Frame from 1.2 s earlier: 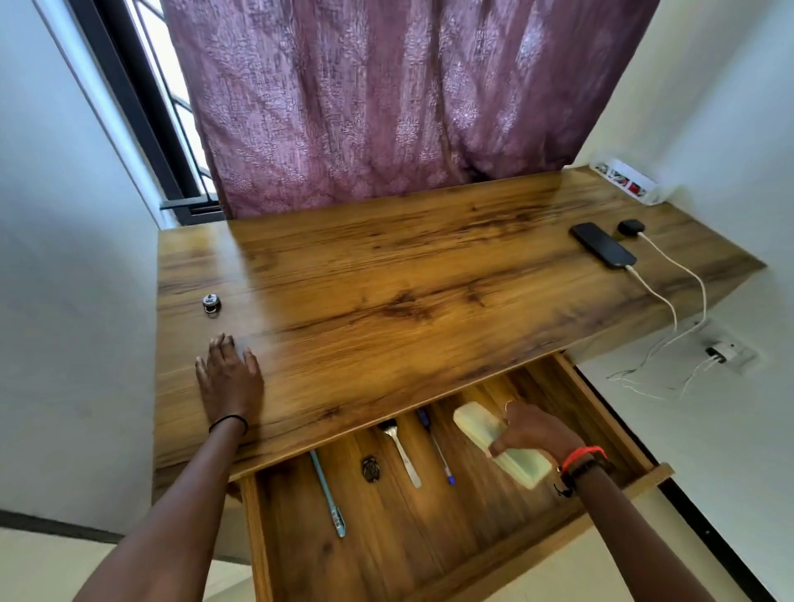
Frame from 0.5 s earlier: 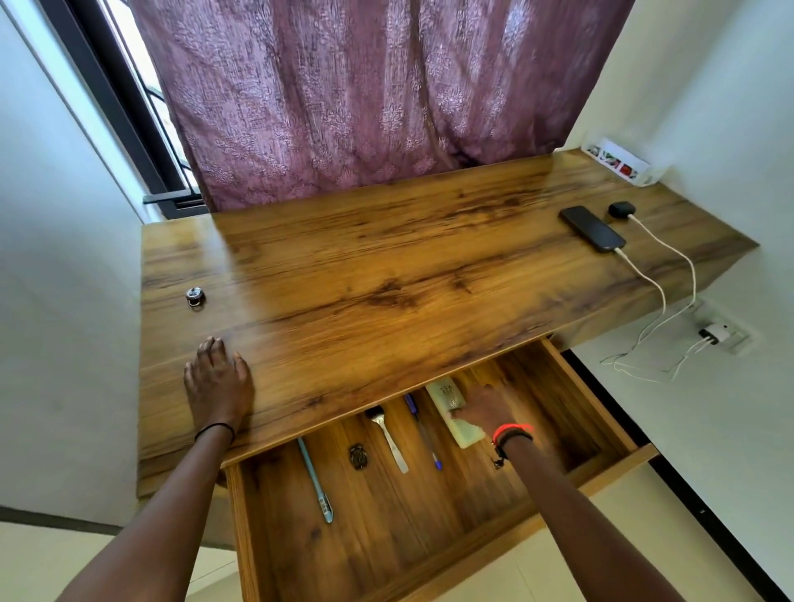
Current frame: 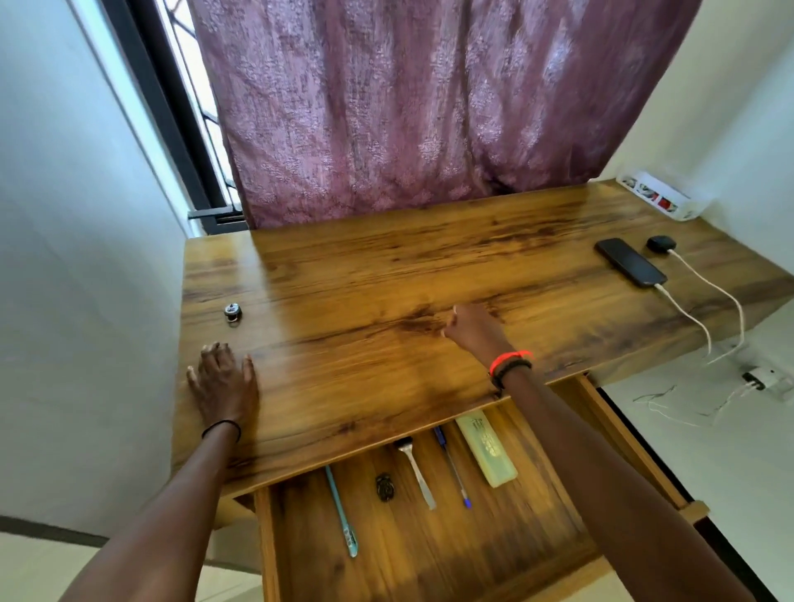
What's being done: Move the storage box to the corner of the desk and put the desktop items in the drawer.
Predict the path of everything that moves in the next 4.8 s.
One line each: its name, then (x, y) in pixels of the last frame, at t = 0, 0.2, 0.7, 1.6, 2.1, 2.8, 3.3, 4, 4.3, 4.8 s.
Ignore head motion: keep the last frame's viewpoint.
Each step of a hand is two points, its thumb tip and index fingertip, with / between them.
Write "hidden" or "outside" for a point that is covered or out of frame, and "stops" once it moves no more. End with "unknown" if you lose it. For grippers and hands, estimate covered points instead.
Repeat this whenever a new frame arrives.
small round metal whistle weight: (232, 313) (232, 313) (230, 311) (408, 345) (531, 431) stops
wooden desk drawer: (462, 521) (462, 521) (462, 521) (462, 521) (462, 521) (462, 521) (462, 521) (462, 521) (466, 532) (472, 537)
left hand: (243, 361)/(225, 352) (248, 360)/(228, 349) (246, 359)/(227, 347) (243, 361)/(225, 350) (243, 364)/(225, 352) (242, 363)/(223, 352) (315, 378)/(306, 359) (456, 547)/(443, 510) outside/(492, 600) outside
right hand: (445, 329)/(452, 327) (375, 303)/(376, 302) (246, 308)/(213, 300) (397, 352)/(407, 345) (529, 437)/(539, 435) (545, 431)/(545, 424) (559, 459)/(548, 463) (542, 538)/(532, 536) outside/(541, 563) (566, 594)/(554, 566)

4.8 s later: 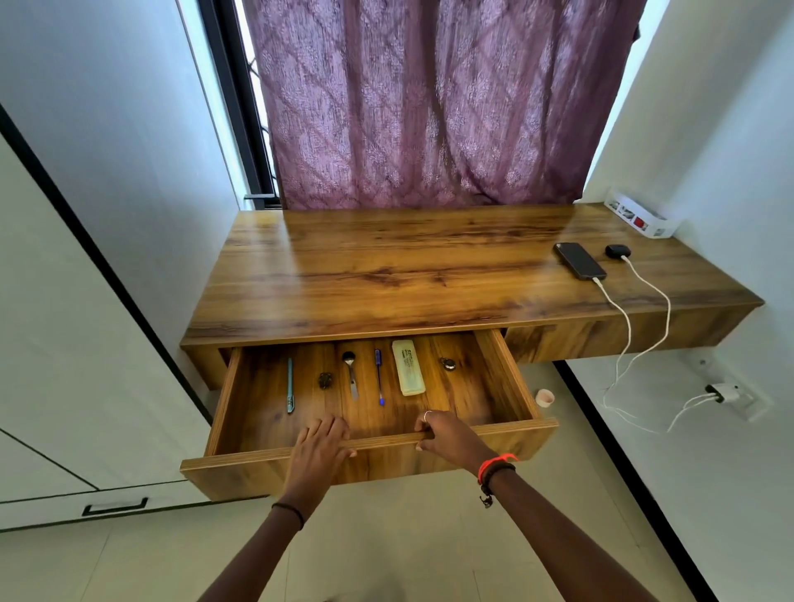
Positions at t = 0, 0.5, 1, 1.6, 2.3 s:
wooden desk drawer: (372, 413) (371, 402) (365, 387) (364, 361) (370, 347)
left hand: (354, 462)/(348, 444) (354, 425)/(342, 436) (333, 414)/(335, 407) (340, 378)/(333, 364) (344, 370)/(346, 364)
right hand: (417, 444)/(416, 429) (414, 418)/(428, 419) (429, 398)/(426, 396) (432, 364)/(426, 353) (437, 359)/(429, 348)

